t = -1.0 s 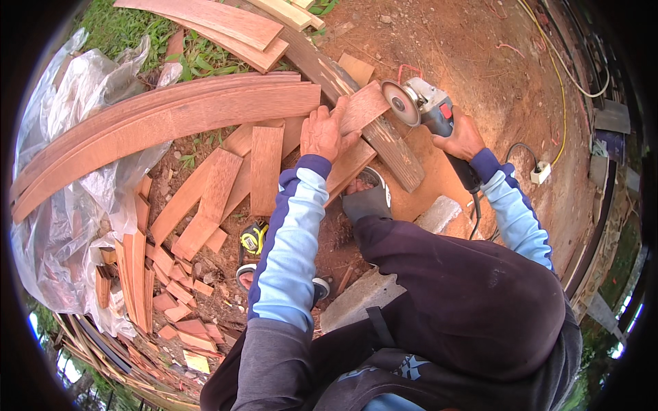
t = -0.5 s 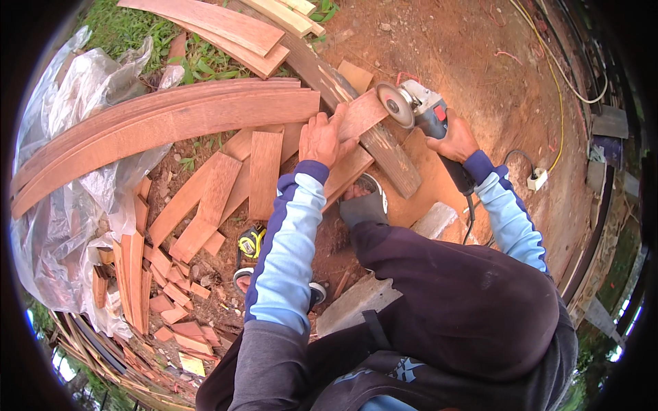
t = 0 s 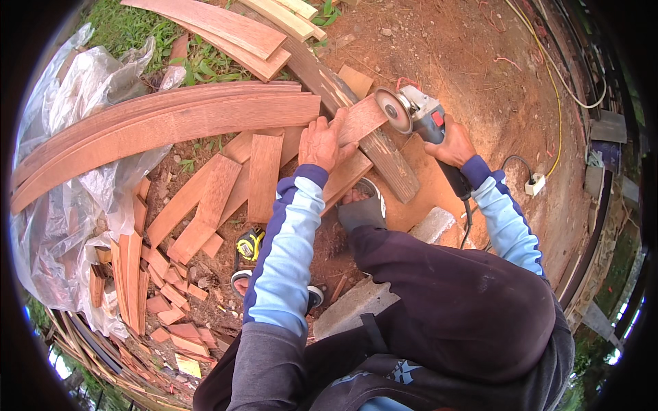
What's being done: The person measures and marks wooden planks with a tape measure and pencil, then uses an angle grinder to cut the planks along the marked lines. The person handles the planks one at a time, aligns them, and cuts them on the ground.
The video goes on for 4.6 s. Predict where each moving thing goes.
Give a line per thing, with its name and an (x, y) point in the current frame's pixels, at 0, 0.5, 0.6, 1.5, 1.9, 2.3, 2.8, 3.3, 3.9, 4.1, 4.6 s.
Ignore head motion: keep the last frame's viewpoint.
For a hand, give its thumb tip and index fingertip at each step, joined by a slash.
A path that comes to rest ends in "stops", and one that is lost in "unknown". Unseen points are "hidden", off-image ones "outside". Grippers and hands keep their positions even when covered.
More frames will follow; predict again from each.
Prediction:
angle grinder: (427, 118) (425, 115) (425, 114) (424, 111) (423, 112) (427, 109) (452, 104) (455, 110) (462, 114) (459, 114) (440, 121)
short reddish wooden plank: (354, 123) (354, 124) (353, 124) (354, 124) (354, 126) (356, 123) (244, 171) (214, 199) stops
short reddish wooden plank: (263, 179) (263, 179) (263, 179) (263, 179) (263, 179) (263, 179) (263, 179) (263, 179) (309, 139) (350, 125) (357, 117)
left hand: (352, 145)/(343, 109) (352, 146)/(342, 109) (352, 146)/(342, 109) (351, 145)/(343, 109) (351, 145)/(343, 109) (353, 146)/(344, 107) (263, 184)/(230, 170) (264, 181)/(235, 172) (312, 171)/(285, 141) (345, 150)/(325, 116) (351, 141)/(338, 106)
right hand: (429, 144)/(443, 123) (428, 141)/(442, 121) (427, 141)/(442, 121) (426, 136)/(440, 118) (426, 138)/(440, 120) (426, 134)/(439, 117) (446, 125)/(458, 113) (448, 127)/(459, 117) (451, 133)/(464, 121) (448, 132)/(463, 121) (437, 145)/(452, 127)

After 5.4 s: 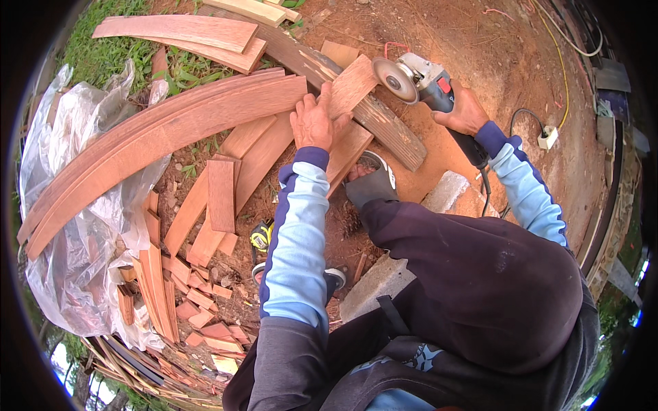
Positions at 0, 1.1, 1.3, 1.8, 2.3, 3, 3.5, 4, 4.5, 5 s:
angle grinder: (433, 86) (430, 86) (430, 85) (427, 83) (428, 82) (427, 81) (426, 84) (423, 80) (420, 77) (417, 74)
right hand: (437, 113)/(450, 93) (437, 111)/(447, 89) (435, 110)/(447, 89) (433, 108)/(445, 88) (434, 108)/(446, 88) (433, 108)/(444, 86) (435, 110)/(445, 88) (431, 106)/(442, 85) (427, 102)/(436, 78) (425, 99)/(435, 74)

